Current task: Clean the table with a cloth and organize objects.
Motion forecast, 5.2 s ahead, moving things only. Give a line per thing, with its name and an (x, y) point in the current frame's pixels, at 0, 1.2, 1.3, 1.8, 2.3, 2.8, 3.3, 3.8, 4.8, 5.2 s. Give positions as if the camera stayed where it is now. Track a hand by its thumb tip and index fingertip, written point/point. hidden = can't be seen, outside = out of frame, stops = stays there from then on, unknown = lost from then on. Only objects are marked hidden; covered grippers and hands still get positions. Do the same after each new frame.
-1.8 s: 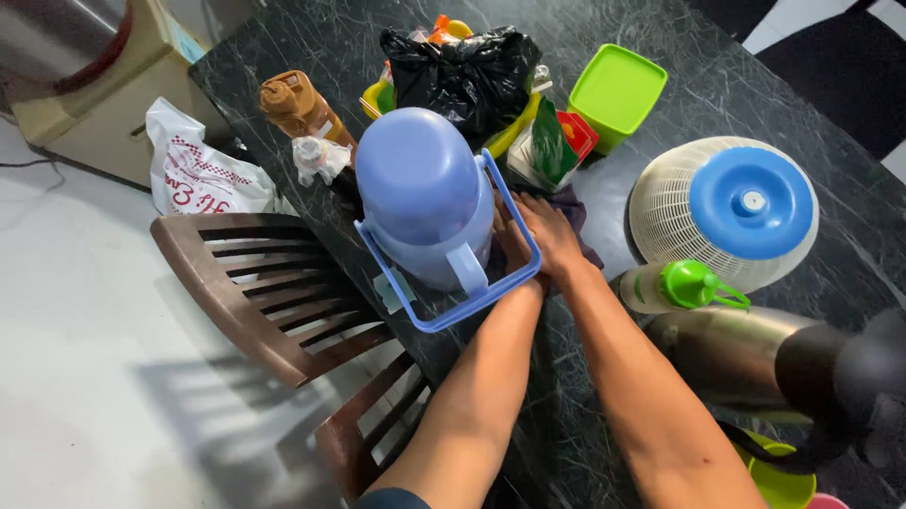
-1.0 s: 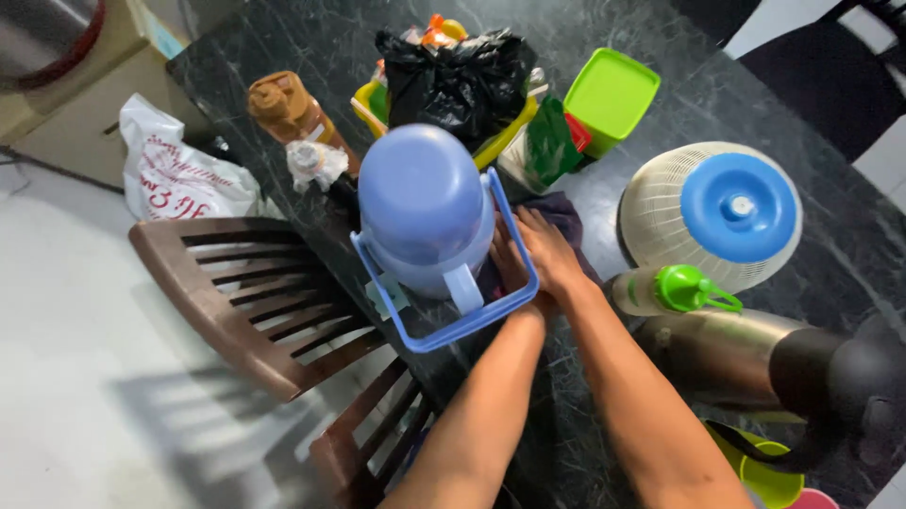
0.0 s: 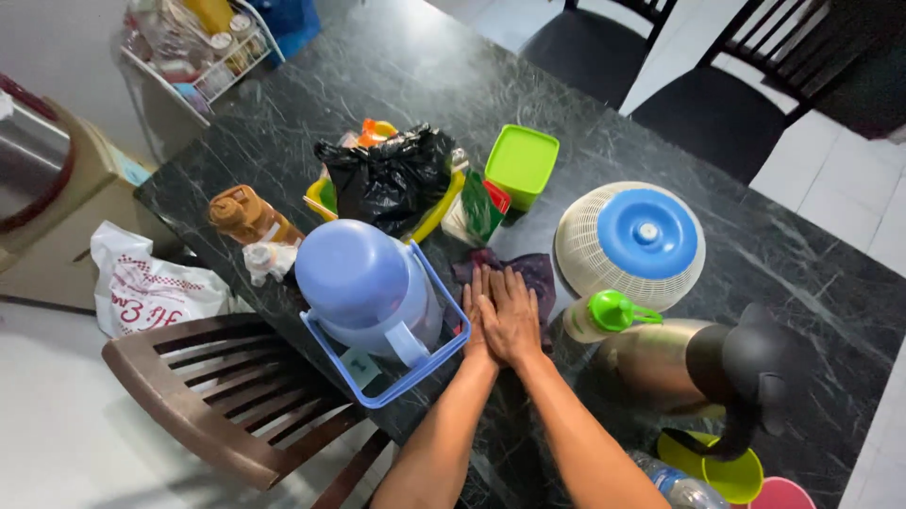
dark purple cloth: (510, 279) (524, 372) (526, 364) (524, 432) (533, 492) (494, 439) outside outside (513, 300) (518, 364)
left hand: (516, 308)/(505, 274) (528, 409)/(530, 361) (530, 399)/(531, 352) (526, 487)/(532, 429) outside/(534, 490) (500, 492)/(491, 436) outside/(531, 501) outside/(544, 508) (514, 345)/(509, 298) (523, 412)/(514, 362)
right hand: (480, 304)/(495, 274) (500, 397)/(526, 359) (502, 382)/(527, 346) (499, 470)/(523, 420) outside/(531, 487) (459, 508)/(481, 445) outside outside (481, 324)/(504, 291) (491, 395)/(507, 357)

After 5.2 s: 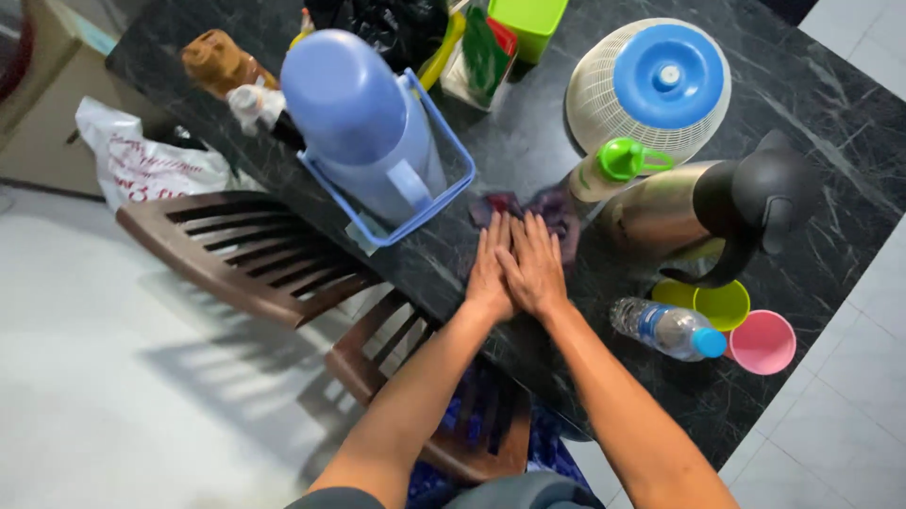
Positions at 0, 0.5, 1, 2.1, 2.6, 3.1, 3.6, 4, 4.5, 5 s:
dark purple cloth: (524, 223) (470, 274) (525, 303) (542, 276) (556, 272) (554, 266) (525, 276) (486, 314) (515, 343) (506, 353)
steel thermos jug with black top: (704, 208) (704, 208) (704, 208) (704, 208) (704, 208) (679, 214) (656, 226) (564, 266) (504, 269) (493, 271)
left hand: (528, 269)/(520, 222) (490, 325)/(465, 276) (529, 347)/(525, 304) (553, 289)/(545, 252) (566, 281)/(558, 246) (569, 280)/(566, 252) (547, 289)/(539, 256) (510, 325)/(494, 295) (518, 363)/(495, 329) (527, 369)/(505, 328)
right hand: (497, 253)/(513, 218) (450, 316)/(452, 281) (504, 333)/(519, 301) (618, 307)/(634, 290) (707, 288)/(746, 291) (697, 276)/(723, 277) (652, 297)/(681, 292) (577, 338)/(603, 332) (531, 347)/(558, 338) (499, 345)/(531, 339)

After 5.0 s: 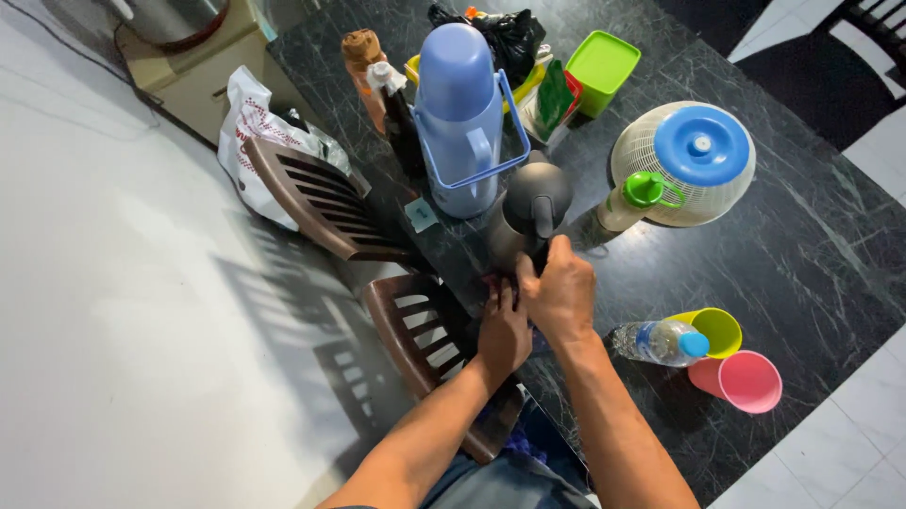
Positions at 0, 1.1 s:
dark purple cloth: (518, 308) (551, 291)
left hand: (533, 327)/(522, 285) (576, 306)/(586, 273)
right hand: (522, 254)/(548, 256) (597, 234)/(614, 234)

